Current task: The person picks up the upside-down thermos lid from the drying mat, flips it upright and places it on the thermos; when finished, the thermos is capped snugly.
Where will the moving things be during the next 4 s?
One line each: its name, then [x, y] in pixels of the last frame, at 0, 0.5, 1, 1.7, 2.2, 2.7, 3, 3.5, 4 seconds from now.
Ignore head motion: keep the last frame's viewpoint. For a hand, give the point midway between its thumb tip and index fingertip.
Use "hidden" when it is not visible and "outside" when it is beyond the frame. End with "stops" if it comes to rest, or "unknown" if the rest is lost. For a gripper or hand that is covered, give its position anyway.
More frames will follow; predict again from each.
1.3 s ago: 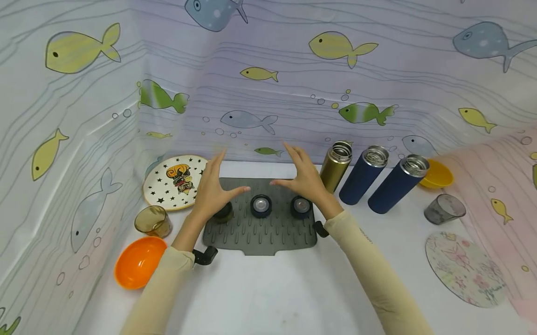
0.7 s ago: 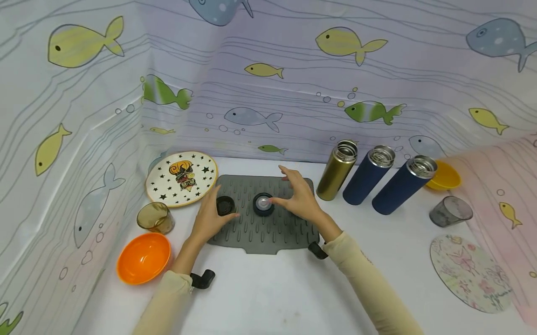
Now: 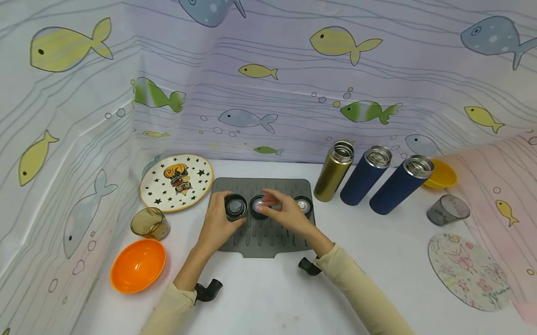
gold thermos lid: [236, 207] [250, 210] [262, 205] [269, 210] [284, 181] [322, 151] [332, 155] [358, 170] [358, 171]
gold thermos: [333, 171] [333, 171] [333, 171] [333, 171] [333, 171] [337, 169] [343, 184] [347, 193] [347, 193]
left hand: [233, 207] [250, 211] [256, 207] [272, 211] [286, 183] [323, 151] [334, 156] [358, 170] [356, 165]
right hand: [255, 200] [253, 212] [261, 212] [272, 217] [321, 180] [334, 161] [336, 175] [342, 185] [342, 184]

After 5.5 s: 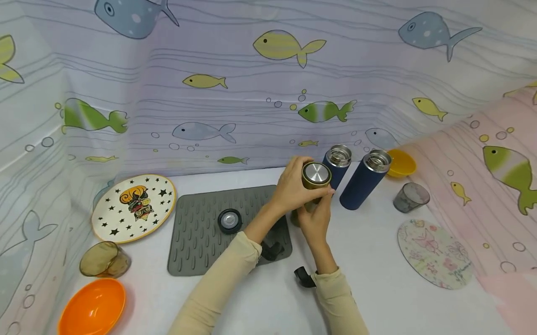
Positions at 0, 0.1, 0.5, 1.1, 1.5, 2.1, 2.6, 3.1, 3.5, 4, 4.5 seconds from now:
gold thermos lid: [316, 175] [316, 176] [315, 176] [316, 176] [315, 176] [315, 177] [296, 139] stops
navy lid with dark top: [230, 221] [230, 221] [230, 221] [230, 221] [230, 221] [230, 221] [230, 221] [230, 221] [225, 224] [238, 230] [245, 233]
gold thermos: [309, 199] [308, 199] [308, 199] [309, 200] [307, 200] [308, 202] [291, 161] stops
left hand: [316, 172] [315, 172] [315, 169] [316, 171] [315, 173] [315, 176] [228, 193] [213, 218] [225, 222] [240, 231] [242, 234]
right hand: [306, 189] [306, 189] [305, 188] [305, 189] [304, 189] [305, 190] [288, 150] [293, 157] [276, 191] [248, 219] [251, 229]

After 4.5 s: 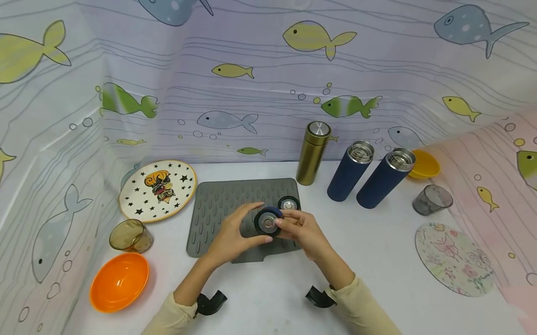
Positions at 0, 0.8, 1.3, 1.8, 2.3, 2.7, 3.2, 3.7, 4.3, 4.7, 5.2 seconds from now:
navy lid with dark top: [268, 221] [272, 229] [272, 228] [288, 187] [307, 170] [306, 171] [331, 174] [341, 179] stops
navy thermos: [350, 171] [350, 171] [350, 171] [350, 171] [351, 169] [336, 190] [333, 203] stops
left hand: [262, 223] [265, 229] [277, 231] [290, 189] [307, 171] [308, 171] [333, 175] [341, 181] stops
right hand: [270, 218] [274, 236] [275, 238] [338, 181] [349, 159] [332, 179] [327, 191] stops

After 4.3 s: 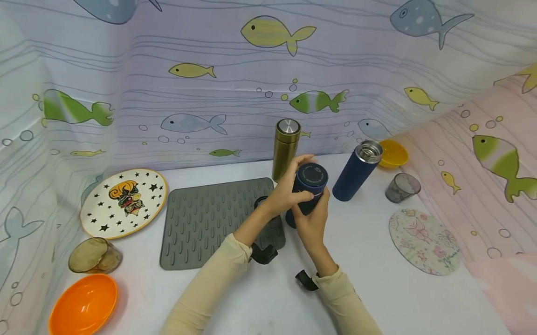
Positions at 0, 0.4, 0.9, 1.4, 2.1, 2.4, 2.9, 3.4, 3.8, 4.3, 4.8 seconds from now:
navy lid with dark top: [311, 178] [311, 177] [311, 177] [310, 177] [310, 178] [312, 177] [310, 178] [310, 178] [305, 181] [320, 152] [320, 135]
navy thermos: [305, 203] [304, 203] [304, 203] [304, 203] [304, 204] [305, 204] [304, 204] [303, 204] [300, 203] [312, 174] [313, 158]
left hand: [310, 173] [312, 175] [310, 175] [310, 175] [312, 178] [310, 174] [313, 178] [310, 177] [310, 184] [278, 183] [258, 204]
right hand: [301, 190] [300, 189] [300, 190] [300, 190] [299, 190] [299, 190] [299, 190] [299, 190] [295, 192] [306, 165] [311, 147]

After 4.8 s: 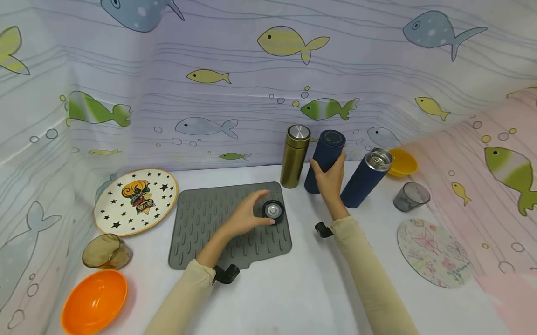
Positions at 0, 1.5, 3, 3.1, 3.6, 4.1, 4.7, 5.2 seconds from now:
navy lid with silver top: [273, 211] [279, 226] [310, 173] [312, 172] [318, 174] [332, 184] stops
navy thermos: [366, 179] [366, 179] [365, 178] [364, 178] [321, 205] [318, 212] stops
left hand: [267, 207] [262, 225] [305, 173] [307, 171] [313, 174] [327, 187] [324, 182] [328, 178]
right hand: [320, 152] [280, 230] [369, 166] [364, 166] [318, 193] [314, 198] stops

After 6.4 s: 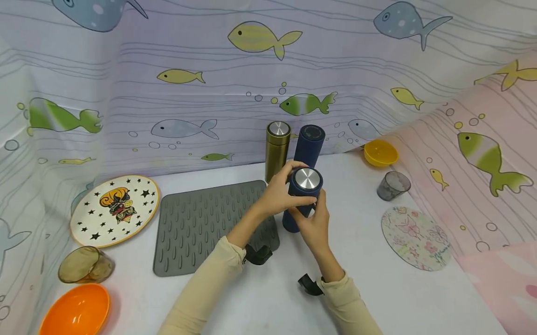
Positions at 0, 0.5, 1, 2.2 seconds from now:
navy lid with silver top: [306, 181] [306, 181] [305, 182] [341, 150]
navy thermos: [299, 207] [298, 208] [298, 208] [329, 174]
left hand: [306, 181] [301, 175] [303, 179] [282, 182]
right hand: [293, 194] [294, 194] [294, 195] [326, 163]

